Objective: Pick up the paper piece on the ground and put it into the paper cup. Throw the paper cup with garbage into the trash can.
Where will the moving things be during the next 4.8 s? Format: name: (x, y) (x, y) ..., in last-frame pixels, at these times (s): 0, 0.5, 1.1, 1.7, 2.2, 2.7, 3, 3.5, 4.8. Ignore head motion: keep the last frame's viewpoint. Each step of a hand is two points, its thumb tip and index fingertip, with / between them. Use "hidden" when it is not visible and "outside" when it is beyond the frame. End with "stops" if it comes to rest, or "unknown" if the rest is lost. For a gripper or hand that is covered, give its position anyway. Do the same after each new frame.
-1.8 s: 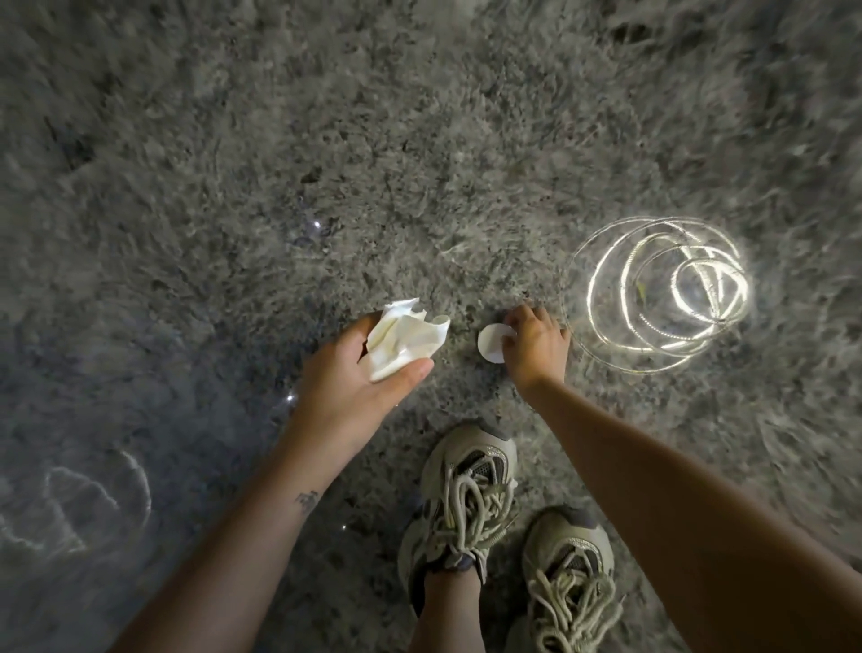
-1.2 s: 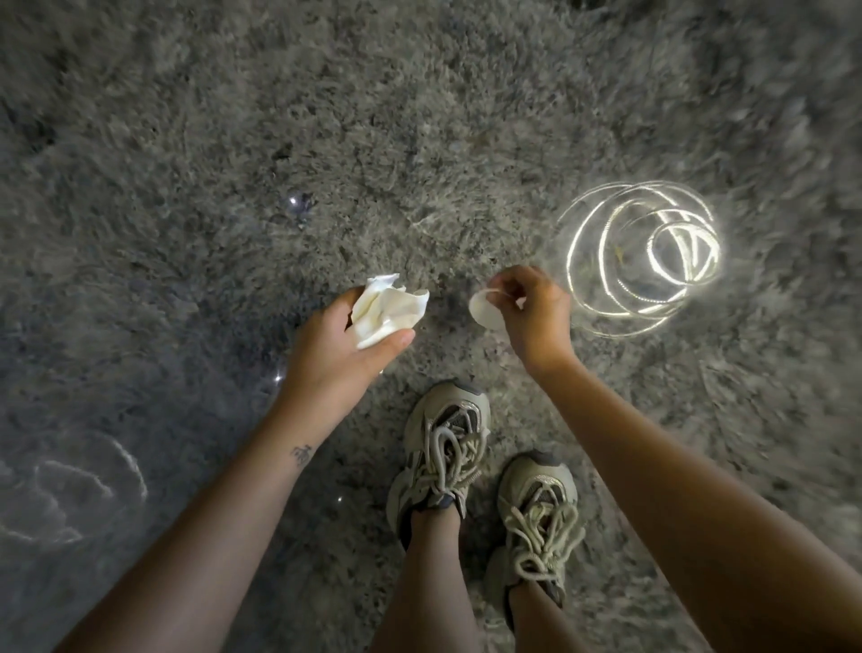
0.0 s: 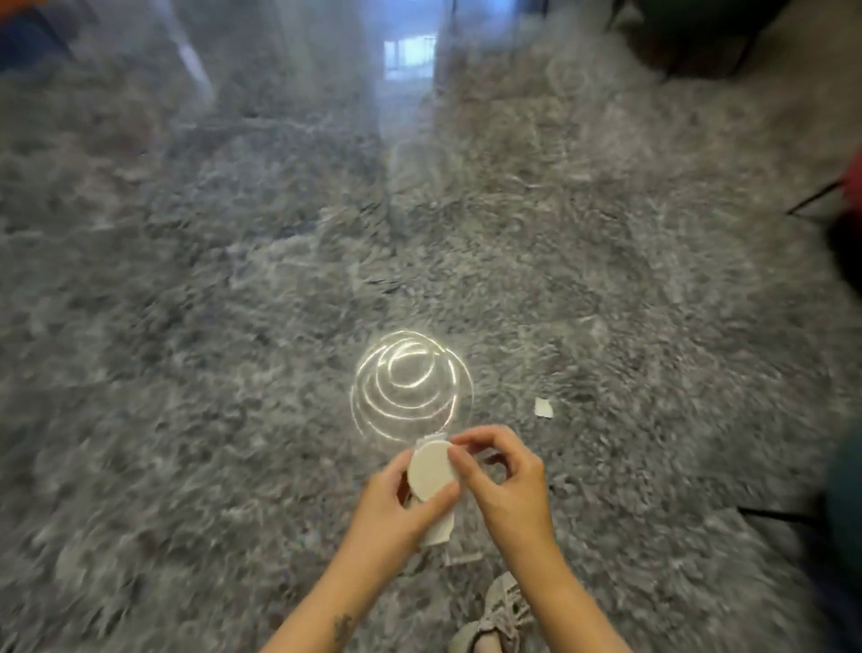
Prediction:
crumpled white paper cup: (430, 495) (555, 330) (546, 350) (540, 341) (618, 150) outside outside outside outside
round white paper disc: (432, 470) (564, 329) (551, 353) (546, 344) (627, 147) outside outside outside outside
small white paper scrap: (543, 407) (543, 407) (543, 407) (562, 361) (639, 164) outside outside outside outside
left hand: (464, 489)/(452, 450) (577, 341)/(564, 323) (556, 359)/(553, 346) (550, 351)/(548, 336) (645, 161)/(628, 140) outside outside outside outside
right hand: (445, 451)/(448, 446) (628, 375)/(635, 369) (552, 404)/(557, 394) (564, 361)/(564, 363) (634, 168)/(640, 159) outside outside outside outside

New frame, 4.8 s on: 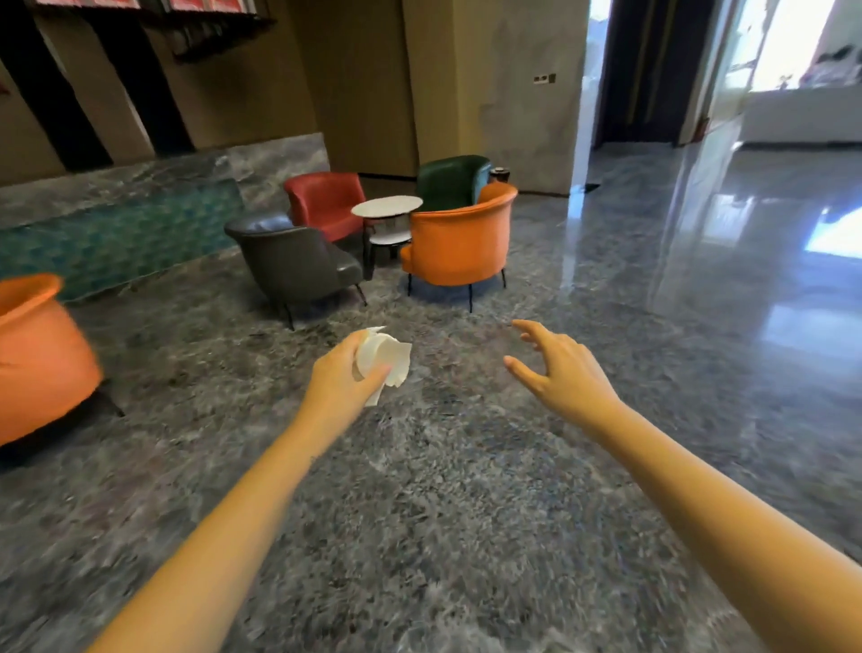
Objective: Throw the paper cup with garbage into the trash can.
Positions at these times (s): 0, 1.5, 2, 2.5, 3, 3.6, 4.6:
crumpled white paper cup: (373, 361) (574, 144) (551, 134) (556, 125) (543, 121) (532, 119) (505, 119)
round white paper disc: (372, 354) (574, 146) (552, 135) (556, 126) (543, 121) (532, 120) (505, 119)
small white paper scrap: (395, 361) (579, 148) (556, 137) (559, 127) (546, 122) (534, 120) (507, 120)
left hand: (387, 359)/(381, 324) (577, 148)/(579, 140) (555, 137)/(553, 132) (558, 127)/(557, 122) (545, 122)/(543, 119) (533, 120)/(532, 117) (507, 119)/(505, 117)
right hand: (502, 353)/(513, 314) (621, 154)/(628, 148) (583, 133)/(586, 128) (579, 126)/(582, 121) (563, 120)/(564, 116) (547, 119)/(549, 115) (517, 121)/(518, 120)

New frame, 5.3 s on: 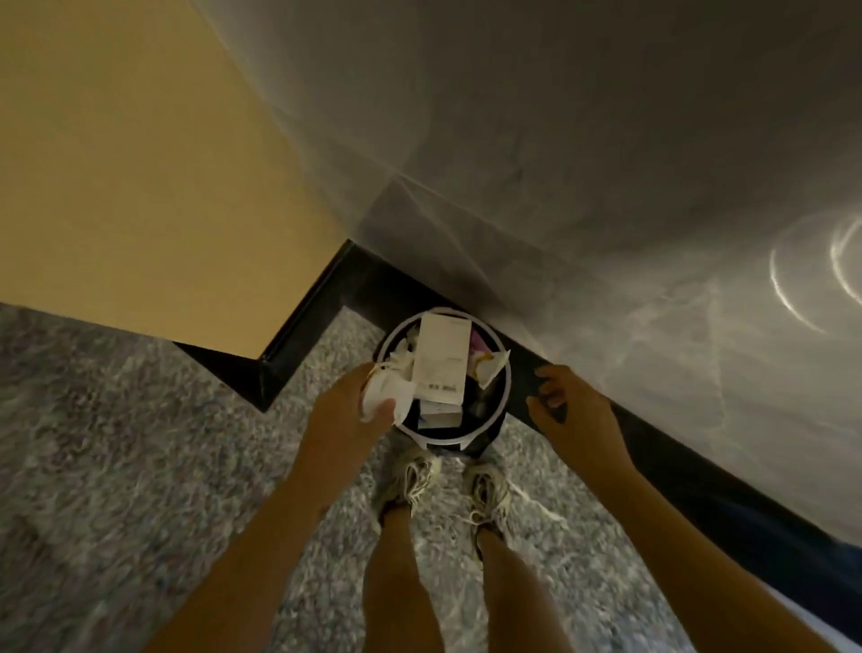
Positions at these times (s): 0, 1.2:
crumpled white paper cup: (385, 386) (419, 348)
round white paper disc: (381, 396) (418, 356)
white cardboard box: (442, 358) (477, 365)
left hand: (391, 400)/(373, 363) (421, 357)/(410, 336)
right hand: (525, 398)/(534, 374) (439, 388)/(485, 358)

